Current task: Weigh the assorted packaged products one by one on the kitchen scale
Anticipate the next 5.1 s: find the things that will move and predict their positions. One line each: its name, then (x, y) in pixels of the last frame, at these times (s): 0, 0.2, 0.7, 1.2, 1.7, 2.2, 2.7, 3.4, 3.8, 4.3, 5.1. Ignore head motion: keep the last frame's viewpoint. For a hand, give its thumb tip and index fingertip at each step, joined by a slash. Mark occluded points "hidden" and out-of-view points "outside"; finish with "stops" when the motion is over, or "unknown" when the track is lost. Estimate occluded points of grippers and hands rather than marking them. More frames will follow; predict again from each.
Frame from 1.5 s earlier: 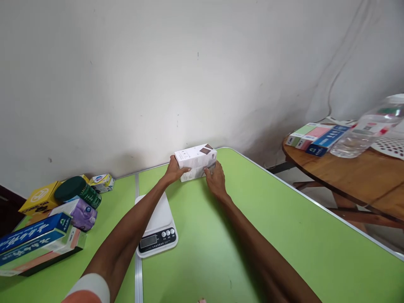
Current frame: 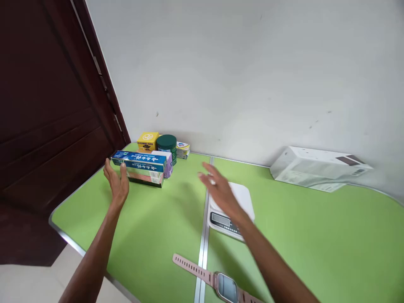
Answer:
blue toothpaste box: (139, 160) (142, 161) (156, 160) (229, 194) (228, 194) (231, 195) (324, 201) (325, 189) (320, 194) stops
left hand: (125, 164)/(109, 158) (117, 161)/(112, 157) (134, 166)/(130, 156) (204, 205)/(193, 184) (181, 187)/(177, 177) (201, 202)/(193, 181) (302, 202)/(270, 176) (317, 206)/(277, 173) (331, 225)/(277, 180) (143, 174)/(121, 163) unknown
right hand: (201, 174)/(202, 164) (161, 174)/(170, 160) (175, 174)/(189, 158) (261, 212)/(261, 196) (298, 220)/(275, 209) (284, 221)/(268, 206) outside/(370, 218) (341, 205)/(384, 206) (335, 201)/(396, 216) (302, 220)/(338, 203) (146, 184)/(164, 166)

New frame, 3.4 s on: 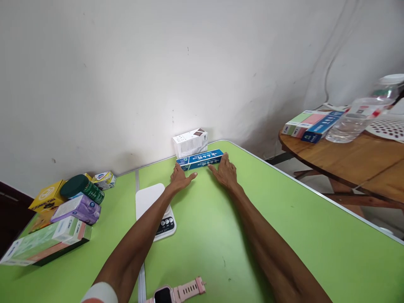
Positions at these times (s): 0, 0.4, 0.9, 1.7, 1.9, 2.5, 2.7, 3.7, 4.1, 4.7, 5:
light green and white box: (41, 241) (41, 241) (41, 241) (26, 250) (66, 228) (146, 209) (148, 206) (155, 196) (195, 154) stops
left hand: (198, 174)/(177, 162) (200, 185)/(175, 169) (38, 252)/outside unknown
right hand: (210, 164)/(223, 153) (204, 165)/(228, 156) (184, 194)/(195, 169) (40, 266)/(74, 220) (74, 249)/(101, 207) (160, 211)/(167, 194) (181, 199)/(181, 191) (175, 202)/(178, 188) (212, 151)/(212, 151) (205, 158)/(218, 151) (151, 188)/(155, 170)

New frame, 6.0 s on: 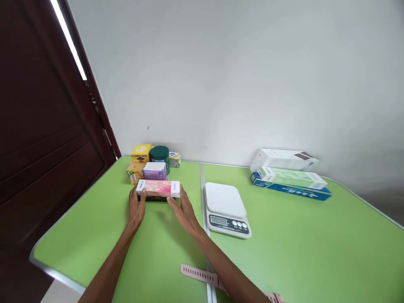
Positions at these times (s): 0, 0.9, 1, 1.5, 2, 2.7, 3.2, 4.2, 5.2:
pink and white box: (158, 189) (224, 198) (224, 198) (227, 198) (301, 176) (297, 172) stops
black and white slim box: (155, 199) (155, 199) (155, 199) (155, 199) (155, 199) (155, 199) (155, 199) (300, 162) (226, 194)
left hand: (143, 188)/(141, 184) (196, 199)/(189, 190) (193, 197)/(186, 189) (210, 211)/(199, 193) (293, 182)/(267, 165) (283, 186)/(259, 168) (148, 188)/(131, 181) (285, 166)/(255, 151) (196, 191)/(184, 182)

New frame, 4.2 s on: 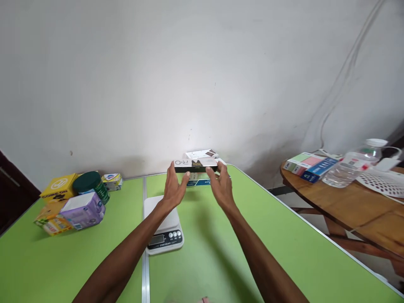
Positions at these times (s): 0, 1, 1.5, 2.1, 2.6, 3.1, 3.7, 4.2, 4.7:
black and white slim box: (197, 165) (160, 208) (159, 209) (208, 155) (208, 161) stops
purple soft pack: (84, 210) (84, 210) (84, 210) (84, 210) (84, 210) (84, 210) (83, 212) (85, 221) (152, 204)
left hand: (188, 172)/(172, 161) (127, 218)/(119, 209) (147, 225)/(134, 210) (204, 162)/(187, 152) (207, 166)/(192, 157) (177, 186)/(165, 173) (75, 224)/(53, 218) (71, 232)/(63, 218) (146, 230)/(136, 204)

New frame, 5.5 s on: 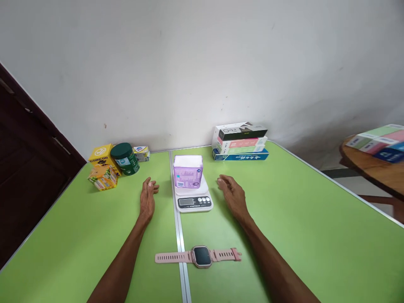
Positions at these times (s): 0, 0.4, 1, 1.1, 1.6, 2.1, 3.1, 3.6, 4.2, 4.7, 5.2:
purple soft pack: (188, 172) (185, 169) (267, 170) (272, 168) (268, 154) stops
orange wrapped pack: (104, 178) (104, 178) (104, 178) (104, 178) (104, 178) (104, 178) (108, 182) (140, 183) (190, 172) stops
left hand: (149, 182)/(151, 178) (178, 181)/(169, 167) (281, 189)/(253, 166) (289, 190)/(257, 167) (275, 180)/(256, 161) (281, 249)/(250, 202) (103, 187)/(104, 185) (143, 199)/(135, 188) (196, 187)/(182, 174) (153, 180)/(147, 176) (180, 185)/(160, 169)
right hand: (218, 178)/(217, 176) (186, 176)/(201, 157) (266, 174)/(274, 162) (271, 174)/(280, 162) (266, 165)/(278, 157) (264, 181)/(275, 169) (114, 196)/(117, 178) (150, 201)/(150, 181) (197, 189)/(199, 174) (222, 183)/(219, 175) (219, 185)/(215, 176)

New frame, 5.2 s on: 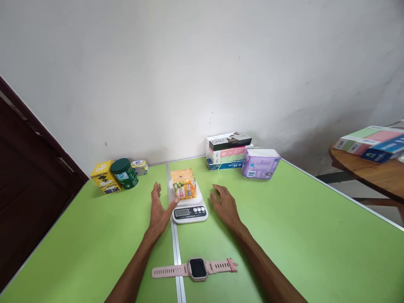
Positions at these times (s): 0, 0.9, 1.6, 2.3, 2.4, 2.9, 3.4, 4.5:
orange wrapped pack: (184, 184) (232, 171) (235, 169) stops
dark green jar: (124, 173) (124, 173) (124, 173) (125, 173) (126, 174) (128, 180) (166, 175) (183, 179)
left hand: (174, 196)/(156, 181) (236, 176)/(228, 162) (218, 176)/(206, 158) (134, 184)/(121, 179) (134, 184)/(120, 179) (139, 188)/(125, 184) (179, 190)/(163, 179) (156, 189)/(156, 187)
right hand: (213, 194)/(210, 186) (236, 180)/(244, 167) (225, 189)/(228, 179) (133, 175)/(136, 174) (133, 169)/(133, 171) (137, 174)/(133, 179) (179, 172)/(173, 177) (210, 184)/(203, 186)

